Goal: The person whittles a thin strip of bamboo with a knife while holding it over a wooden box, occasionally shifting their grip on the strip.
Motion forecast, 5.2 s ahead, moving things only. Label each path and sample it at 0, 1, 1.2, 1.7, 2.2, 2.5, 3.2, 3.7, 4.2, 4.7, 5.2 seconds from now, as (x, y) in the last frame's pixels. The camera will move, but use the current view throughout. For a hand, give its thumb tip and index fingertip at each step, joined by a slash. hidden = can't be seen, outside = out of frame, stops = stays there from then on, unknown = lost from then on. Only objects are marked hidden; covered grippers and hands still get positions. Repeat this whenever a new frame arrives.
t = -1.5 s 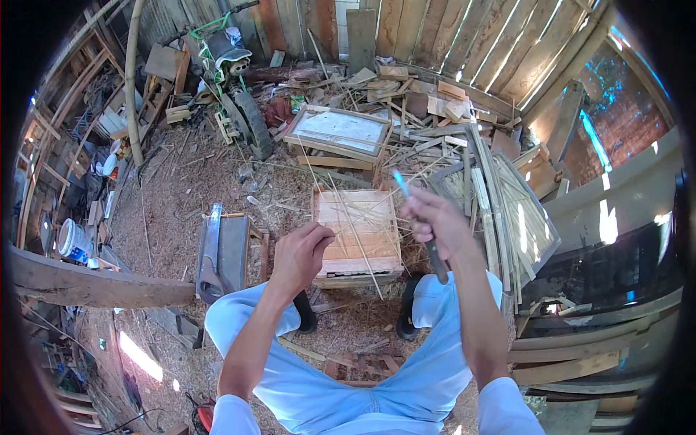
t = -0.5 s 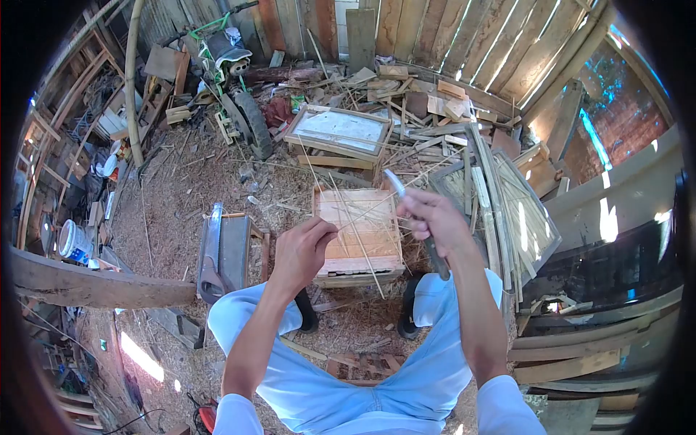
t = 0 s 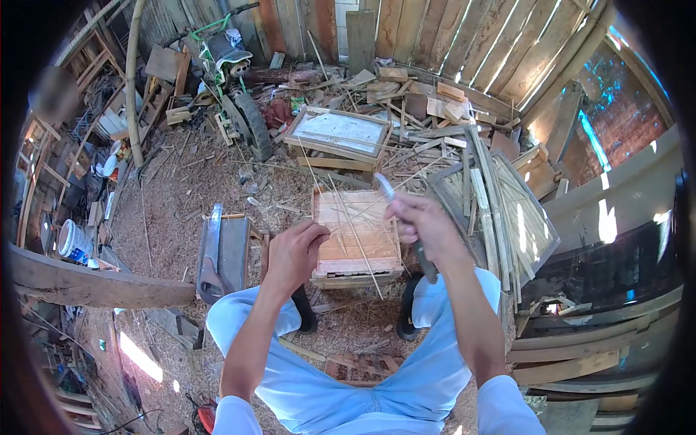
knife with dark handle: (408, 227) (420, 224) (381, 250) (437, 210) (423, 223) (395, 240) (424, 220) (420, 220) (426, 218) (438, 210) (428, 220)
right hand: (395, 202)/(384, 200) (411, 198)/(401, 188) (368, 225)/(357, 217) (431, 183)/(421, 172) (413, 196)/(401, 184) (376, 226)/(366, 221) (414, 191)/(403, 187) (409, 193)/(400, 184) (411, 193)/(402, 182) (432, 181)/(424, 169) (420, 193)/(408, 180)

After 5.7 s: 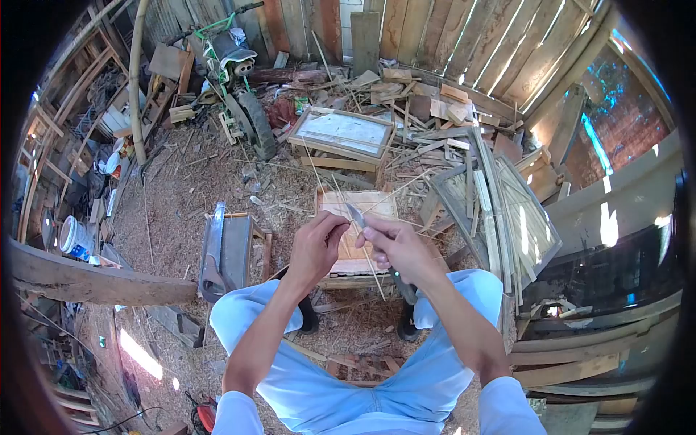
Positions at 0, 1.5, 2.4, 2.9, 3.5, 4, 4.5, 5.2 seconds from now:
knife with dark handle: (382, 253) (384, 246) (411, 233) (400, 239) (412, 232) (402, 241) (414, 232) (437, 222)
thin bamboo strip: (348, 224) (346, 224) (331, 231) (333, 231) (332, 234) (334, 232) (329, 233) (325, 232)
right hand: (372, 226)/(361, 214) (373, 228)/(363, 213) (401, 207)/(390, 197) (389, 213)/(377, 203) (402, 205)/(392, 203) (392, 217)/(380, 210) (403, 211)/(391, 204) (432, 194)/(420, 183)

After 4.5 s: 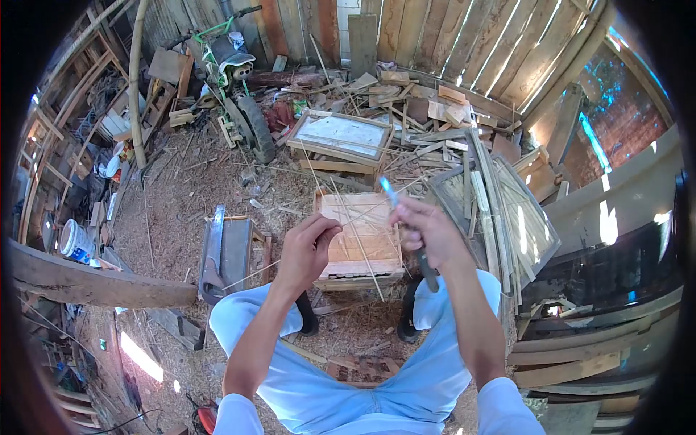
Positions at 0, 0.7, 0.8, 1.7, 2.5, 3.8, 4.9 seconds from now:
knife with dark handle: (411, 233) (434, 222) (437, 217) (453, 205) (383, 255) (396, 243) (412, 227)
thin bamboo strip: (326, 234) (323, 233) (322, 232) (368, 212) (370, 217) (360, 218) (359, 217)
left hand: (336, 228)/(336, 226) (334, 227)/(333, 224) (330, 226)/(331, 223) (325, 234)/(322, 231) (343, 232)/(342, 232) (337, 233)/(336, 231) (331, 234)/(329, 234)
right hand: (399, 211)/(388, 205) (428, 194)/(417, 184) (432, 190)/(422, 180) (458, 173)/(448, 162) (372, 228)/(359, 224) (384, 220)/(372, 215) (404, 200)/(393, 192)

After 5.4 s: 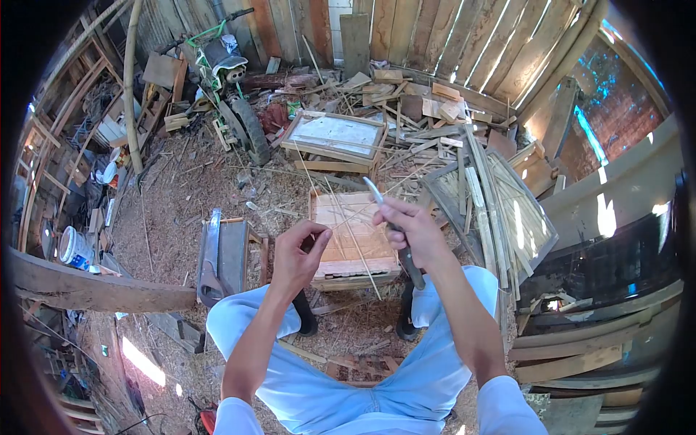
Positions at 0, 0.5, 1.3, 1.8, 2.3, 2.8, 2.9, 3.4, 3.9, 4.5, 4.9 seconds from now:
knife with dark handle: (395, 233) (412, 224) (426, 218) (413, 230) (420, 227) (425, 219) (416, 223) (404, 232) (393, 245) (412, 231) (426, 220)
thin bamboo strip: (352, 216) (348, 218) (345, 215) (346, 216) (345, 217) (341, 215) (344, 219) (344, 222) (346, 222) (343, 220) (336, 218)
left hand: (328, 232)/(326, 232) (326, 232)/(322, 230) (317, 228)/(315, 225) (319, 229)/(317, 227) (317, 229)/(315, 228) (312, 226)/(310, 225) (319, 228)/(317, 226) (326, 230)/(324, 228) (323, 229)/(321, 228) (318, 227)/(317, 223) (311, 225)/(310, 222)
right hand: (380, 210)/(370, 207) (401, 196)/(389, 186) (420, 189)/(410, 181) (406, 199)/(393, 192) (415, 196)/(405, 191) (419, 192)/(410, 182) (408, 197)/(398, 188) (398, 203)/(384, 195) (381, 219)/(369, 218) (404, 201)/(392, 194) (421, 189)/(410, 184)

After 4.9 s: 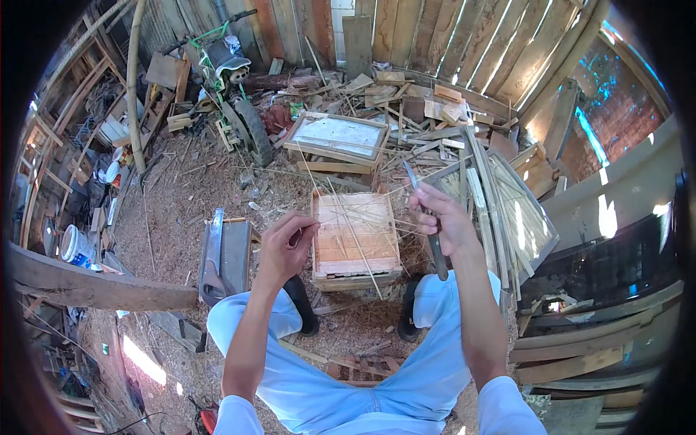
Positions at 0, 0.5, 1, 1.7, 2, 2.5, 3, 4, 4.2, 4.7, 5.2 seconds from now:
knife with dark handle: (427, 220) (376, 251) (418, 226) (410, 231) (409, 228) (392, 241) (420, 223) (407, 232) (381, 254) (399, 241) (398, 241)
thin bamboo strip: (338, 217) (344, 223) (333, 223) (337, 225) (333, 225) (335, 225) (323, 222) (323, 227) (329, 228) stops
left hand: (314, 223)/(313, 221) (338, 229)/(338, 225) (323, 231)/(323, 227) (331, 232)/(331, 228) (326, 231)/(327, 227) (328, 232)/(327, 227) (321, 224)/(320, 220) (326, 226)/(323, 223) (334, 229)/(332, 224) stops
right hand: (422, 189)/(411, 184) (365, 225)/(355, 222) (409, 197)/(397, 191) (398, 205)/(386, 200) (399, 200)/(389, 197) (380, 215)/(369, 215) (415, 194)/(404, 188) (396, 206)/(385, 199) (371, 228)/(360, 218) (388, 214)/(377, 205) (387, 215)/(376, 204)

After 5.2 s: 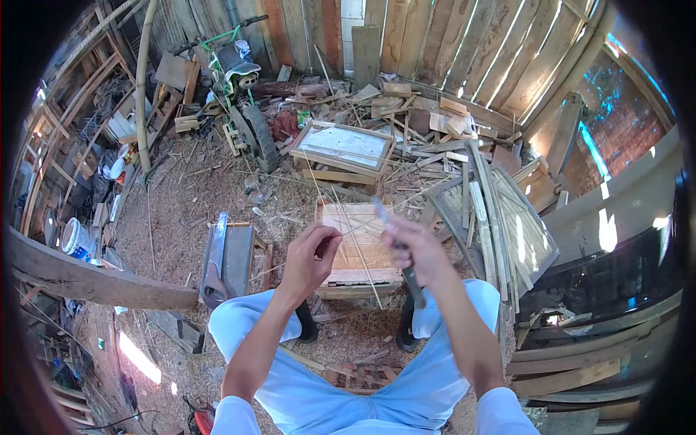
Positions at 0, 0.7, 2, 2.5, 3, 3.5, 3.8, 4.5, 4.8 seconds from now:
knife with dark handle: (400, 251) (382, 260) (452, 225) (387, 257) (415, 236) (430, 231) (393, 257) (447, 231) (382, 263)
thin bamboo strip: (335, 238) (341, 239) (324, 232) (340, 234) (336, 235) (331, 235) (337, 239) (338, 235) (351, 238)
left hand: (339, 237)/(335, 233) (347, 237)/(344, 233) (320, 234)/(318, 230) (340, 234)/(339, 232) unknown
right hand: (391, 226)/(380, 215) (370, 238)/(360, 235) (450, 193)/(441, 183) (376, 234)/(366, 220) (407, 211)/(397, 208) (423, 205)/(413, 199) (385, 231)/(375, 225) (446, 199)/(437, 189) (373, 244)/(361, 235)

